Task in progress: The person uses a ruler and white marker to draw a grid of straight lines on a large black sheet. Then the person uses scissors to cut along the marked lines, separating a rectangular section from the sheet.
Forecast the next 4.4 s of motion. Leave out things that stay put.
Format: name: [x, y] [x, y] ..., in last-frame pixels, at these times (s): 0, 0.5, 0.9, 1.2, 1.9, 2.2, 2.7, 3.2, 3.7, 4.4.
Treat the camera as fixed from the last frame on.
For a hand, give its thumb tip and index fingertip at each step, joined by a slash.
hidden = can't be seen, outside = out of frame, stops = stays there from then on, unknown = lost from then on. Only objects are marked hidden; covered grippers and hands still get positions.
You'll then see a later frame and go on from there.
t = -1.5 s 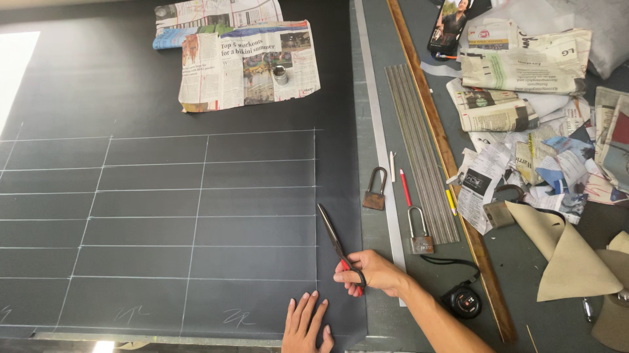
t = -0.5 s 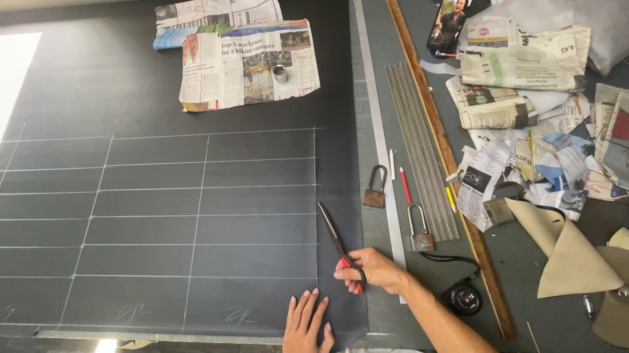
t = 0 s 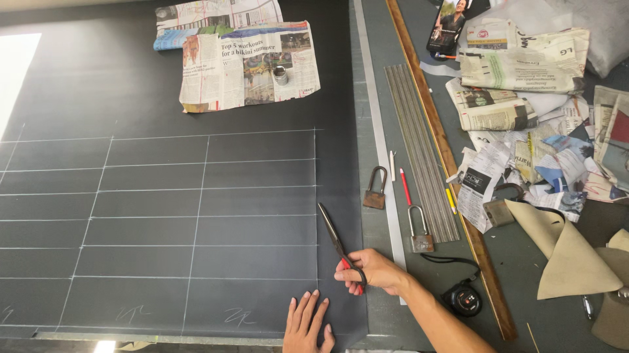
red and black scissors: [341, 250] [342, 250] [342, 250] [342, 252] [345, 272] [355, 325] [357, 345] [354, 345] [353, 347] [341, 350]
left hand: [326, 325]/[324, 300] [326, 326]/[324, 301] [327, 326]/[325, 301] [327, 327]/[325, 303] [324, 344]/[319, 316] [279, 352]/[276, 347] [299, 347]/[290, 352] [304, 349]/[293, 352] outside outside
right hand: [337, 276]/[340, 275] [338, 275]/[340, 274] [337, 276]/[341, 275] [338, 277]/[341, 276] [345, 297]/[348, 298] outside/[368, 351] outside outside outside outside

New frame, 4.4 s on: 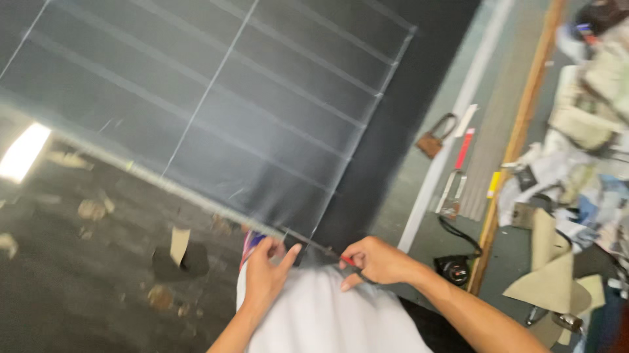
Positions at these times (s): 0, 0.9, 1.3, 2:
left hand: [299, 248]/[283, 250] [281, 237]/[279, 237] [286, 237]/[285, 239] [284, 236]/[284, 239]
right hand: [343, 289]/[347, 269] [353, 290]/[353, 271] stops

